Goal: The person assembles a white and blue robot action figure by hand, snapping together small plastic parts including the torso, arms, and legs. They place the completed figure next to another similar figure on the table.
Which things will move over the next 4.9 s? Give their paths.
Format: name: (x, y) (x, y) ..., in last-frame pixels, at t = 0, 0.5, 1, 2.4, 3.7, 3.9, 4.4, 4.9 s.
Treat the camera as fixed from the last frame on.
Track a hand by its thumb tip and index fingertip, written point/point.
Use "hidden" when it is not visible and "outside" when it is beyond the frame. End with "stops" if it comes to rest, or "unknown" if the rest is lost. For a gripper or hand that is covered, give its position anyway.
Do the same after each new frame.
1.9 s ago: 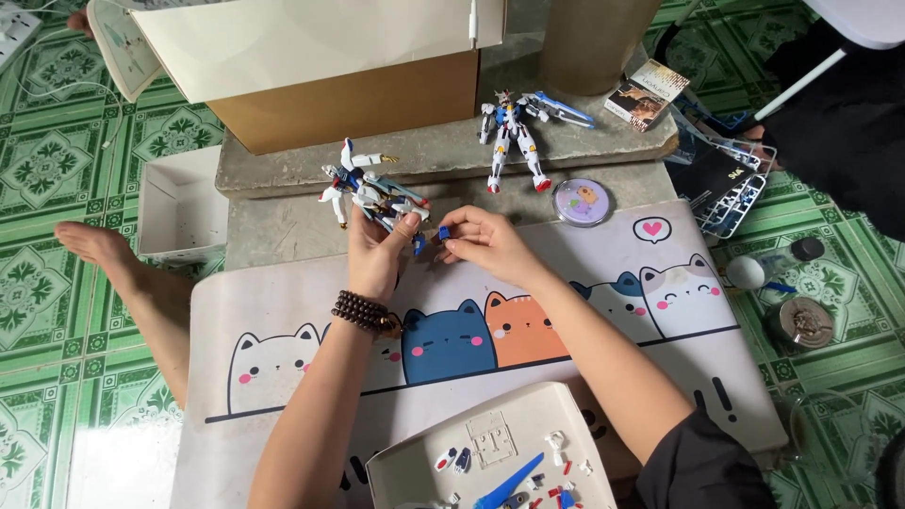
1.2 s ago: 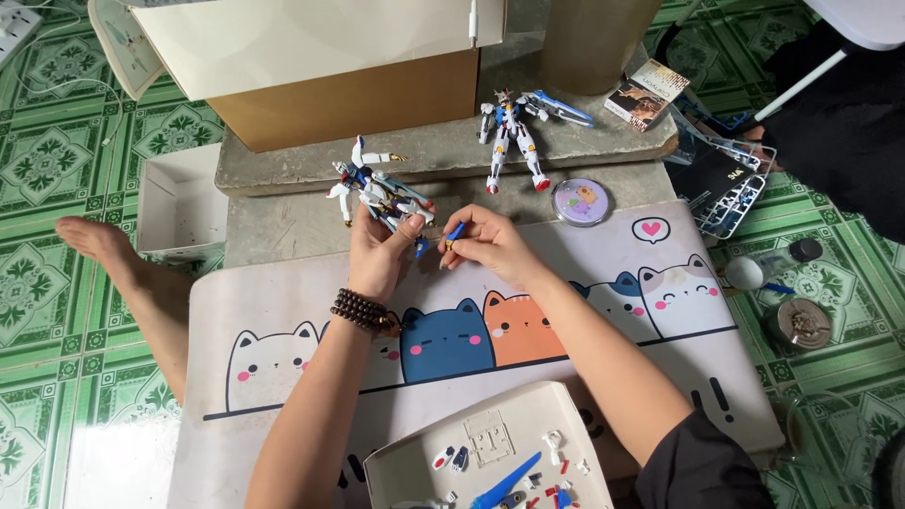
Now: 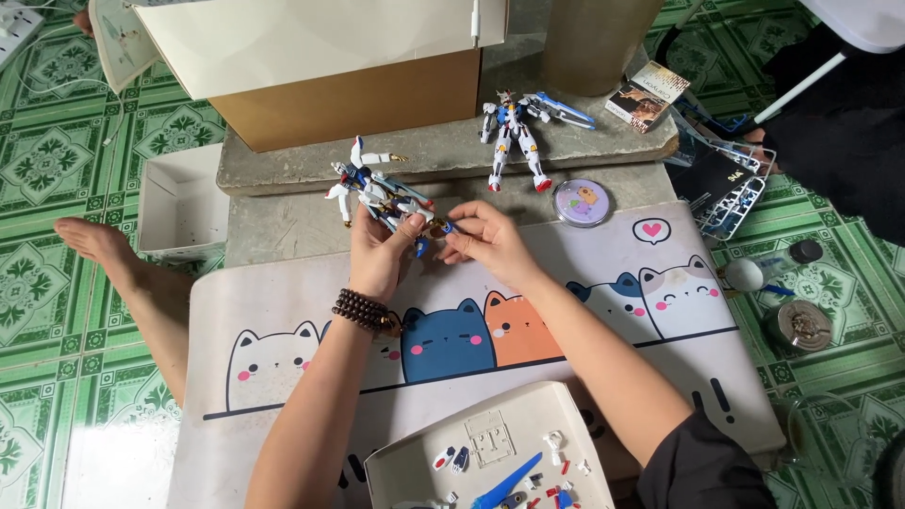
white and blue robot figure with red-tipped shoulders: (376, 192) (383, 192) (386, 202) (397, 204) (397, 218) (397, 213) (389, 202) (391, 205)
left hand: (421, 221)/(394, 196) (428, 222)/(401, 191) (432, 232)/(403, 207) (447, 227)/(423, 202) (440, 227)/(429, 217) (440, 231)/(432, 226) (437, 226)/(413, 207) (442, 228)/(421, 217)

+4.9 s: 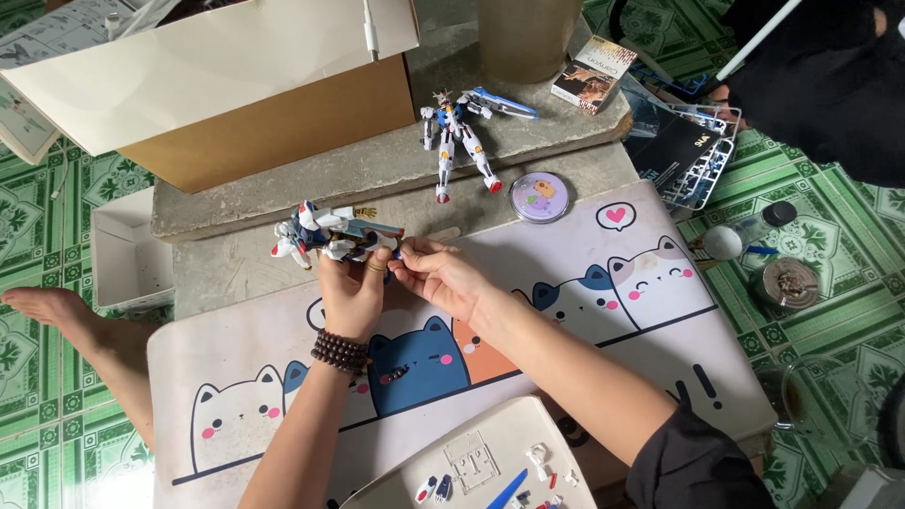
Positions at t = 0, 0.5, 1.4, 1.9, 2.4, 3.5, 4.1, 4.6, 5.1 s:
white and blue robot figure with red-tipped shoulders: (331, 236) (333, 234) (373, 223) (369, 219) (396, 225) (400, 226) (399, 223) (398, 221) (409, 213)
left hand: (389, 251)/(366, 243) (389, 250)/(368, 242) (377, 244)/(360, 215) (362, 238)/(354, 216) (399, 251)/(390, 233) (397, 256)/(390, 232) (395, 255)/(367, 219) (380, 358)/(369, 330) (401, 339)/(397, 330)
right hand: (403, 250)/(402, 244) (404, 251)/(403, 244) (405, 259)/(399, 239) (412, 247)/(408, 240) (400, 213)/(393, 163) (392, 225)/(412, 166) (388, 226)/(406, 174) (386, 228)/(398, 186) (396, 227)/(411, 168)

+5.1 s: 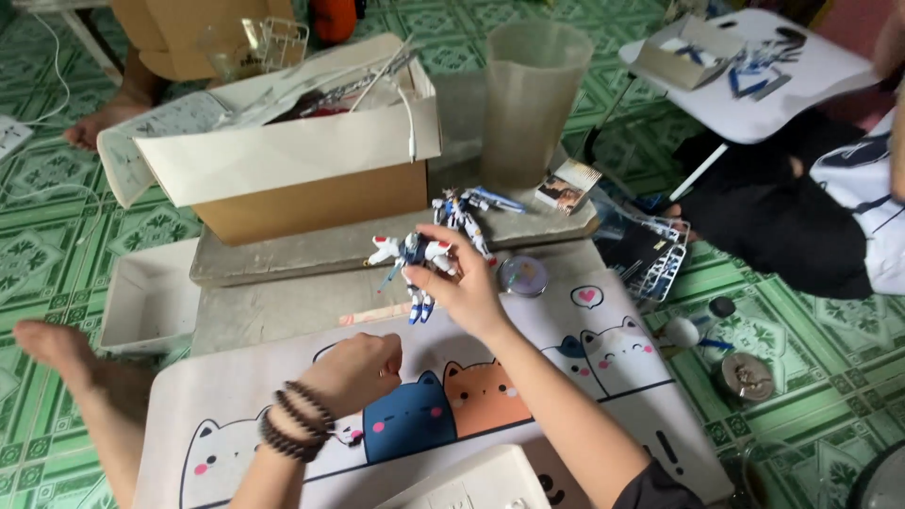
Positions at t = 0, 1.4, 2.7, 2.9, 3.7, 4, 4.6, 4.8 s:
white and blue robot figure with red-tipped shoulders: (416, 264) (357, 265) (367, 282) (368, 286) (373, 292) (374, 299) (376, 308) (376, 310)
left hand: (394, 381)/(390, 373) (350, 296)/(344, 285) (350, 309)/(359, 291) (350, 316)/(363, 296) (358, 321)/(368, 295) (357, 332)/(366, 296) (367, 346)/(369, 318) (370, 344)/(366, 327)
right hand: (404, 275)/(421, 229) (362, 280)/(342, 245) (380, 304)/(385, 277) (383, 312)/(386, 282) (385, 316)/(392, 287) (385, 321)/(394, 298) (403, 340)/(391, 306) (402, 331)/(387, 306)

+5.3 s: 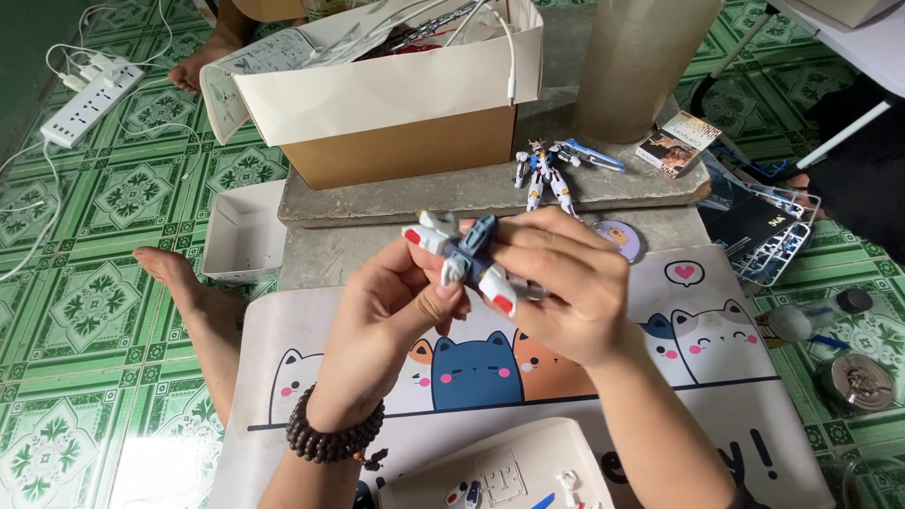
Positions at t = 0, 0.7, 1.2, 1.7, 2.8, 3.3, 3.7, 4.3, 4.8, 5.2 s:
white and blue robot figure with red-tipped shoulders: (465, 256) (480, 256) (492, 278) (500, 307) (484, 313) (503, 309) (511, 317) (526, 312) (508, 308) (513, 325)
left hand: (453, 287)/(451, 281) (467, 285)/(459, 235) (484, 299)/(469, 274) (502, 349)/(475, 308) (484, 357)/(438, 350) (490, 370)/(472, 335) (492, 379)/(474, 344) (485, 348)/(471, 333) (474, 352)/(458, 329) (495, 394)/(470, 357)
right hand: (481, 285)/(485, 255) (490, 292)/(499, 266) (516, 327)/(517, 264) (513, 337)/(526, 298) (510, 324)/(513, 314) (536, 341)/(533, 293) (561, 356)/(543, 320) (577, 341)/(563, 296) (555, 340)/(570, 317) (570, 365)/(575, 324)

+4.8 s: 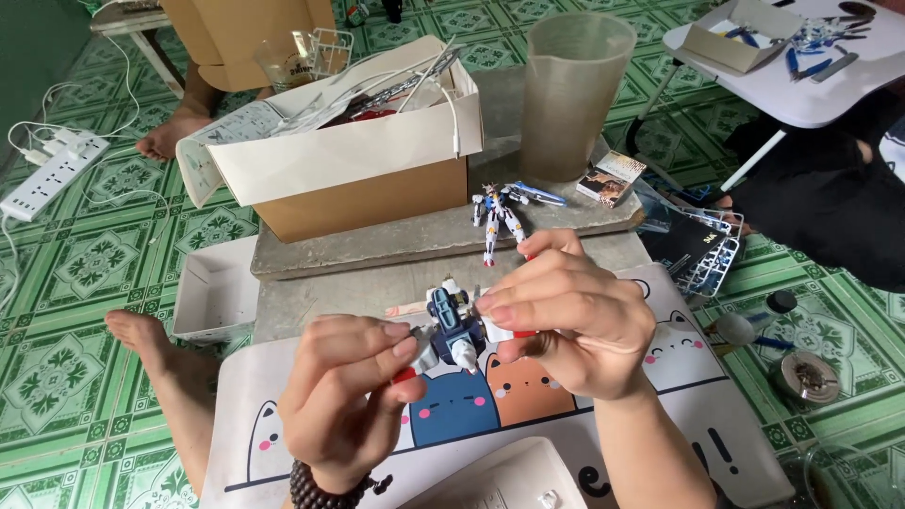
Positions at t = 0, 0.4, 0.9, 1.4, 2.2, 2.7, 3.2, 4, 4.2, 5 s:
white and blue robot figure with red-tipped shoulders: (452, 331) (456, 344) (450, 342) (442, 337) (446, 332) (408, 298) (404, 295) (419, 252) (423, 254) (425, 264)
left hand: (427, 373)/(412, 354) (446, 407)/(424, 378) (463, 396)/(427, 369) (439, 371)/(410, 353) (446, 365)/(425, 333) (377, 309)/(373, 287) (371, 301)/(367, 279) (399, 282)/(372, 240) (406, 267)/(382, 242) (429, 297)/(410, 268)
right hand: (491, 354)/(502, 333) (503, 373)/(506, 338) (489, 370)/(480, 337) (474, 371)/(468, 335) (468, 361)/(469, 320) (439, 352)/(427, 265) (439, 330)/(424, 304) (433, 276)/(433, 258) (424, 271)/(429, 268) (430, 280)/(446, 256)

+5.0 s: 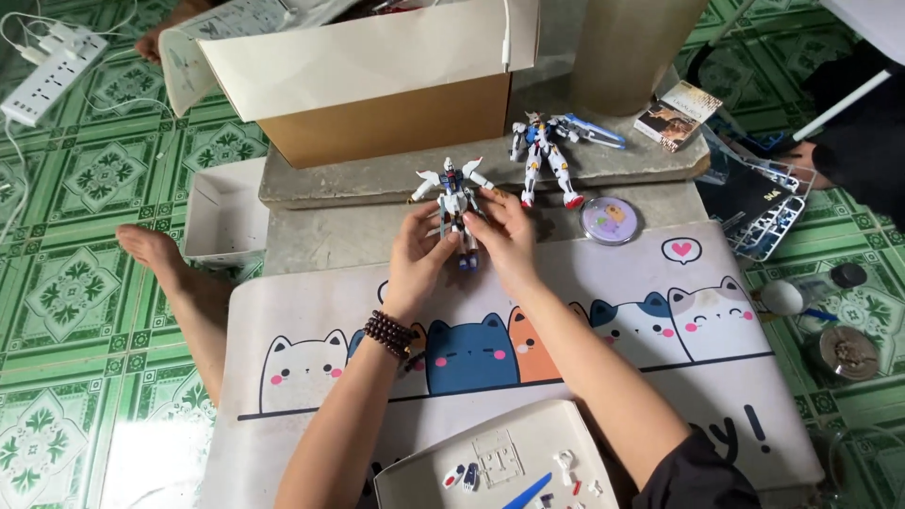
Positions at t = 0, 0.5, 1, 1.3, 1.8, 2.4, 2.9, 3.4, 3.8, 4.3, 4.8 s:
left hand: (457, 236)/(437, 203) (457, 233)/(438, 199) (446, 230)/(429, 200) (453, 228)/(436, 198) (449, 225)/(435, 197) (432, 224)/(430, 199) (433, 226)/(431, 200) (443, 227)/(438, 193) (433, 221)/(428, 198) stops

